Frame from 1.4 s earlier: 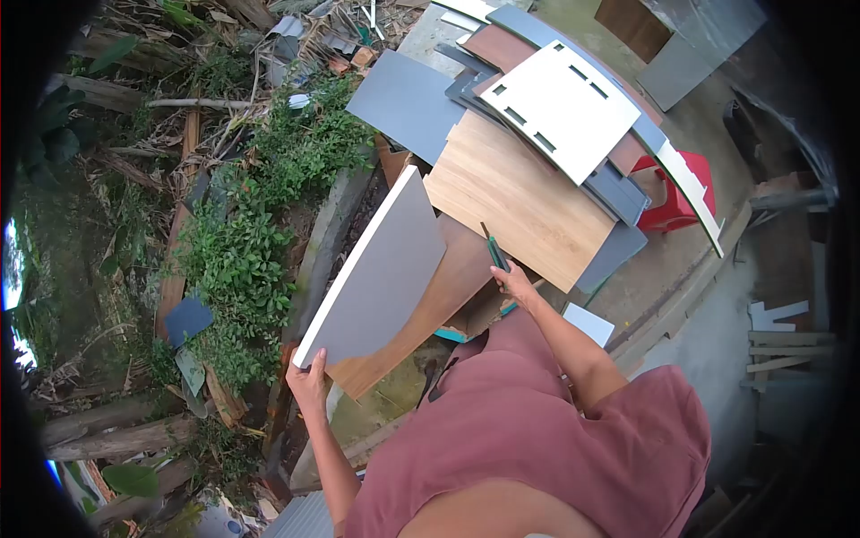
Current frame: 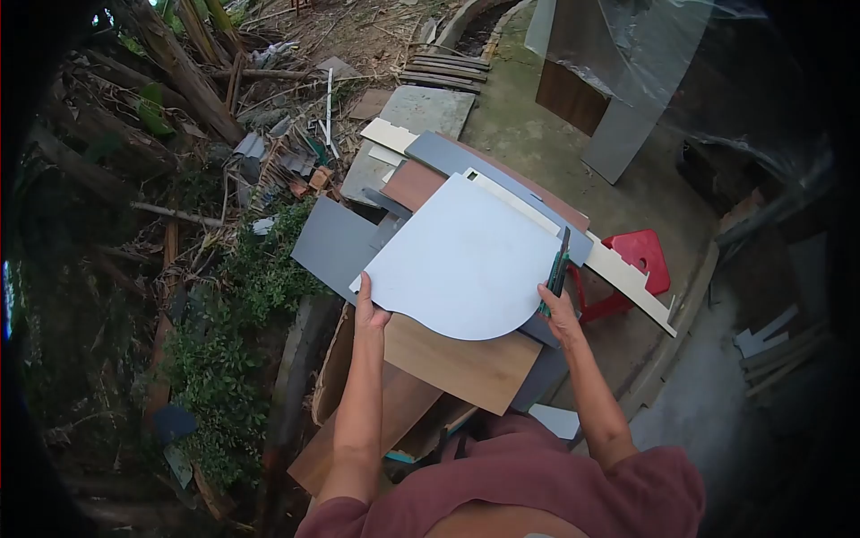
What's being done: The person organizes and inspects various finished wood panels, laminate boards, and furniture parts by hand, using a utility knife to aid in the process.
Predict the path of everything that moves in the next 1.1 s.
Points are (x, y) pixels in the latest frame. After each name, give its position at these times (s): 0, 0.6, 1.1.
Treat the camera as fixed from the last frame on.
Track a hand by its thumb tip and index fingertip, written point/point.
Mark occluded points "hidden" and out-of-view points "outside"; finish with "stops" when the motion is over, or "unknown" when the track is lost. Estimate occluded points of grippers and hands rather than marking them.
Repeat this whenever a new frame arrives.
white curved laminate panel: (464, 258) (458, 269) (445, 291)
green utility knife: (556, 273) (550, 269) (523, 304)
left hand: (364, 271)/(379, 265) (386, 279)/(401, 278) (397, 464)/(400, 465)
right hand: (539, 286)/(541, 288) (537, 277)/(538, 273) (508, 322)/(517, 310)

